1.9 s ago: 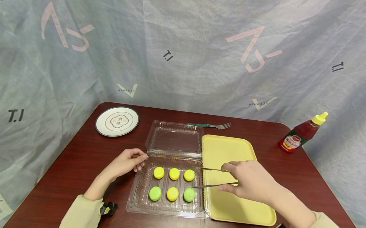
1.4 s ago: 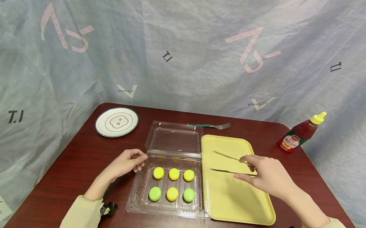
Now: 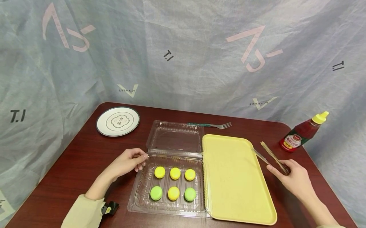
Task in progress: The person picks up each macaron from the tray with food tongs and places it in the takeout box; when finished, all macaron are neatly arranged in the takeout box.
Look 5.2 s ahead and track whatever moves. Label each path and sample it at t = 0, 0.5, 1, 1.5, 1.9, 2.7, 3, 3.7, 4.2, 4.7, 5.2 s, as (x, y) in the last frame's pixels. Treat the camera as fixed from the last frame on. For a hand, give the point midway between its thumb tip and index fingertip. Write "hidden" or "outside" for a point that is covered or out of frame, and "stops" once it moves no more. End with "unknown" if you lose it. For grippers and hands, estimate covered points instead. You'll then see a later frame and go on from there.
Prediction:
metal food tongs: (280, 168) (285, 175) (286, 180) stops
right hand: (274, 166) (280, 171) (282, 175) (282, 178) (282, 177) (278, 160) (263, 151) (219, 137) (207, 138) (206, 138) (208, 134)

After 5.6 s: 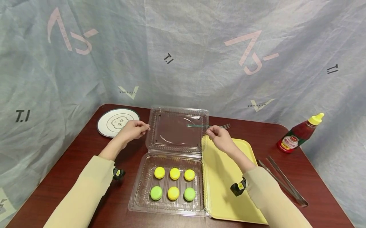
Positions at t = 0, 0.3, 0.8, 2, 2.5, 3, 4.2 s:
clear plastic hinged takeout box: (172, 163) (172, 162) (173, 166) (172, 183) stops
left hand: (151, 128) (149, 127) (143, 130) (139, 181) (139, 182) (136, 189) (137, 192)
right hand: (210, 133) (211, 134) (216, 142) (211, 187) (211, 189) (213, 197) (212, 197)

